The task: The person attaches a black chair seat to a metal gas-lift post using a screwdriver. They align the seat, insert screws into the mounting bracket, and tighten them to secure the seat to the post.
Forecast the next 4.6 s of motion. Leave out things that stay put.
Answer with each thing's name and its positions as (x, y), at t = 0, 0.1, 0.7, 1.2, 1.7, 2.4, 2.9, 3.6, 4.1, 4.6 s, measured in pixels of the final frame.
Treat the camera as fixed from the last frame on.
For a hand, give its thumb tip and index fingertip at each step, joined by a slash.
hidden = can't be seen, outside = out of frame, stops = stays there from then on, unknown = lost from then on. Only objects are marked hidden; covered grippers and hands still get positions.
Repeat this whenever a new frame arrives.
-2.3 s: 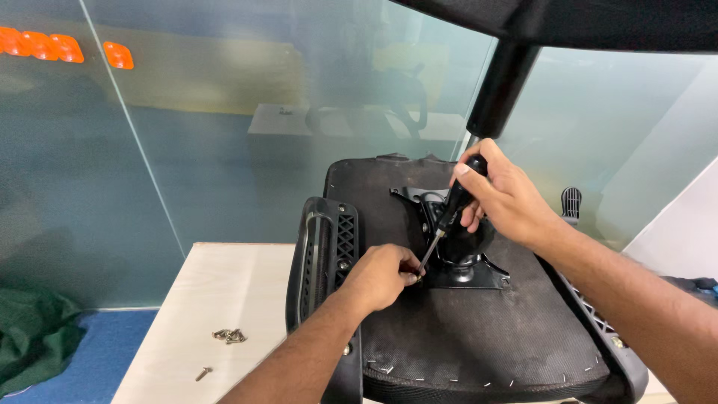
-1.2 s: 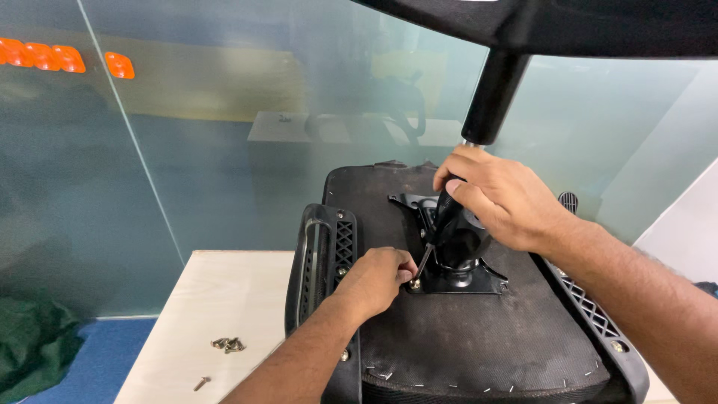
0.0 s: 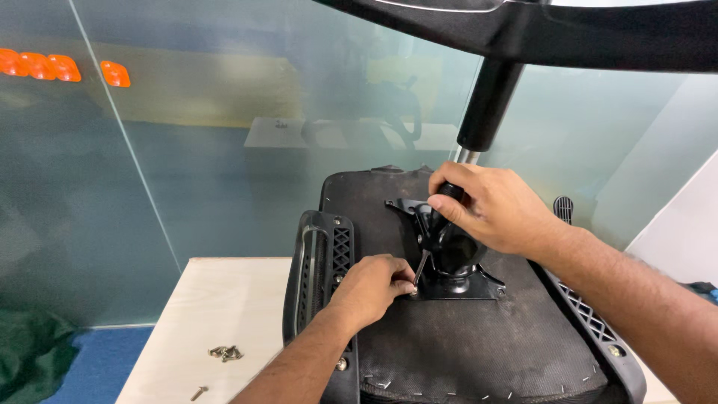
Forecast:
black-handled screwdriver: (435, 233) (435, 233) (437, 236) (447, 219) (385, 297) (342, 300) (374, 294) (580, 307) (570, 297) (573, 306)
brass screw: (199, 393) (199, 393) (199, 393) (199, 393) (199, 393) (191, 371) (303, 340) (523, 278) (532, 280) (542, 275)
left hand: (414, 286)/(409, 283) (414, 288)/(408, 282) (416, 285)/(408, 284) (408, 280)/(409, 280) (311, 285)/(316, 285) (209, 375)/(210, 366) (272, 264)/(270, 257) (509, 279)/(509, 266) (509, 279)/(506, 273) (515, 273)/(509, 268)
right hand: (433, 201)/(434, 186) (439, 203)/(447, 197) (435, 213)/(448, 199) (446, 185)/(461, 165) (363, 239)/(366, 242) (312, 247)/(321, 245) (347, 237)/(352, 238) (541, 245)/(537, 254) (550, 240)/(551, 249) (526, 265)/(508, 275)

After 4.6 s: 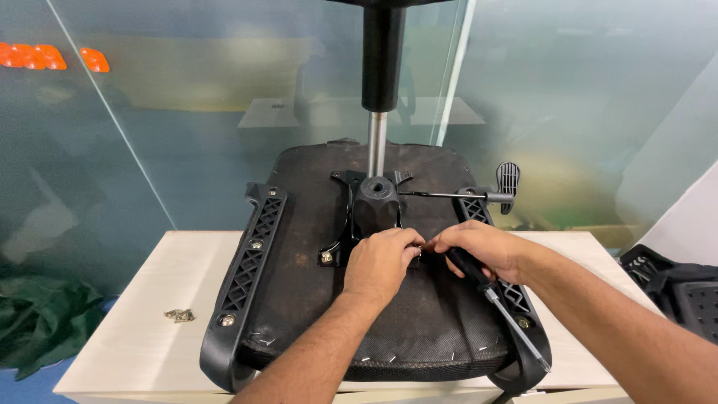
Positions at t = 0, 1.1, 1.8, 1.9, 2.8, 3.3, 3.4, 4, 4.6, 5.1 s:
black-handled screwdriver: (485, 285) (448, 201) (444, 202) (443, 203) (442, 208) (433, 205) (436, 206) (435, 210) (423, 208) (425, 206)
left hand: (420, 250)/(418, 244) (424, 264)/(423, 254) (424, 263)/(421, 251) (423, 263)/(421, 251) (424, 264)/(420, 252) (423, 263)/(419, 254) (422, 263)/(418, 255) (419, 266)/(417, 254) (412, 263)/(412, 254) (413, 266)/(413, 254)
right hand: (440, 243)/(426, 253) (456, 152)/(462, 142) (450, 160)/(457, 146) (445, 160)/(455, 151) (439, 157)/(458, 165) (436, 157)/(426, 147) (443, 167)/(451, 161) (437, 171)/(451, 168) (421, 168)/(433, 153) (429, 158)/(431, 145)

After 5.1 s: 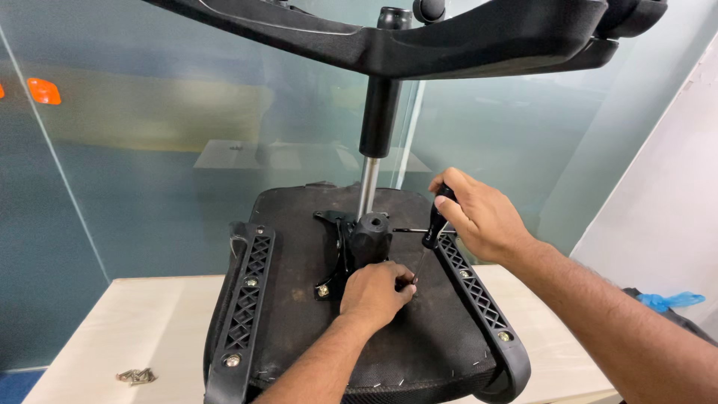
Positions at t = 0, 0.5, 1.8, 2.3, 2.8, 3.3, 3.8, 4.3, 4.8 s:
black-handled screwdriver: (432, 236) (430, 239) (424, 293) (448, 271) (451, 286) (524, 330) outside outside hidden
black office chair seat with gas-lift post: (363, 263) (363, 263) (365, 265) (369, 266) (364, 265) (376, 274) (389, 285) (383, 298) (386, 283)
left hand: (412, 292)/(409, 281) (413, 293)/(410, 283) (258, 288)/(271, 308) (258, 289)/(268, 308) (231, 350)/(213, 352) (223, 265)/(216, 267) (299, 195)/(287, 179) (325, 213)/(315, 201) (306, 212)/(289, 215)
right hand: (435, 196)/(434, 185) (432, 203)/(433, 194) (376, 252)/(389, 252) (414, 208)/(413, 230) (418, 244)/(412, 243) (488, 267)/(501, 285) outside (436, 375)/outside (468, 342)/(467, 358)

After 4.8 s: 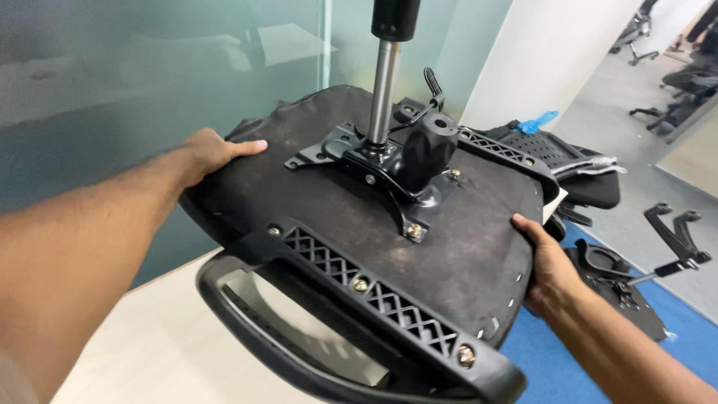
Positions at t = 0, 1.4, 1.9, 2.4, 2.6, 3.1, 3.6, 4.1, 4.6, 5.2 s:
black-handled screwdriver: hidden hidden hidden (357, 45) (498, 124) (529, 298) (533, 321) (565, 280) (543, 239) (482, 174)
black office chair seat with gas-lift post: (381, 196) (300, 206) (297, 209) (307, 207) (306, 206) (359, 210) (343, 219) (354, 224) (346, 231) (339, 220)
left hand: (263, 148)/(230, 160) (370, 340)/(348, 394) (352, 342)/(331, 388) (329, 334)/(291, 360) (350, 316)/(310, 328) (384, 316)/(369, 354) (147, 255)/(165, 281) (180, 364)/(178, 368) outside (295, 285)/(280, 271)
right hand: (515, 217)/(501, 231) (309, 99)/(309, 120) (296, 102)/(297, 122) (343, 62)/(351, 57) (447, 95)/(452, 101) (486, 295)/(503, 315) (489, 295)/(492, 298) (513, 242)/(511, 247) (486, 210)/(478, 212) (465, 200)/(481, 187)

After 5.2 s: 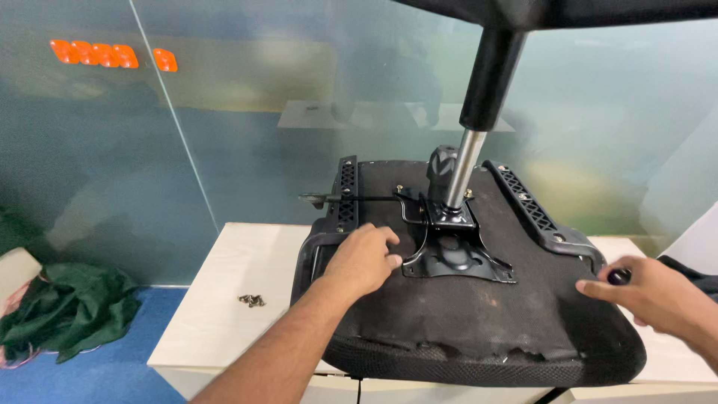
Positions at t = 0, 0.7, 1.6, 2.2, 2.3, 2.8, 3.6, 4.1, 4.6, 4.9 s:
black-handled screwdriver: (619, 278) (678, 376) (644, 297) (529, 266) (528, 265) (534, 266) (531, 272) (522, 271) (524, 271) (577, 270)
brass screw: hidden hidden hidden hidden hidden hidden (258, 247) (392, 248) (406, 261) (404, 262)
left hand: (400, 255)/(397, 245) (413, 260)/(409, 256) (409, 258)/(406, 256) (402, 255)/(398, 251) (369, 239)/(367, 234) (245, 288)/(251, 287) (261, 251)/(261, 247) (397, 239)/(400, 234) (406, 258)/(407, 253) (403, 260)/(407, 254)
right hand: (585, 293)/(616, 293) (608, 312)/(620, 343) (599, 303)/(629, 297) (501, 279)/(509, 261) (502, 278)/(509, 260) (505, 279)/(516, 262) (502, 280)/(511, 262) (496, 280)/(507, 261) (498, 279)/(508, 264) (527, 231)/(527, 218)

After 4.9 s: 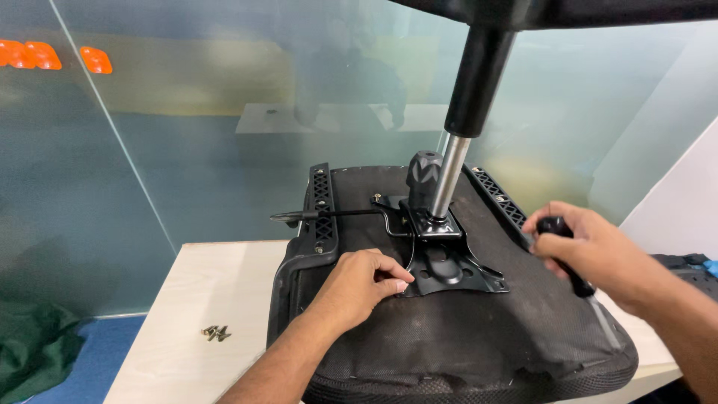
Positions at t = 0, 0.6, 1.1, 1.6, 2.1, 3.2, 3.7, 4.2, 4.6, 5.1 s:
black-handled screwdriver: (580, 283) (434, 225) (435, 225) (433, 226) (428, 222) stops
right hand: (527, 245)/(523, 230) (443, 173)/(439, 172) (448, 172)/(445, 170) (442, 173)/(441, 169) (435, 178)/(450, 173) (443, 172)/(443, 172) (420, 157)/(410, 168) (445, 176)/(447, 178) (428, 166)/(430, 171) (427, 164)/(414, 171)

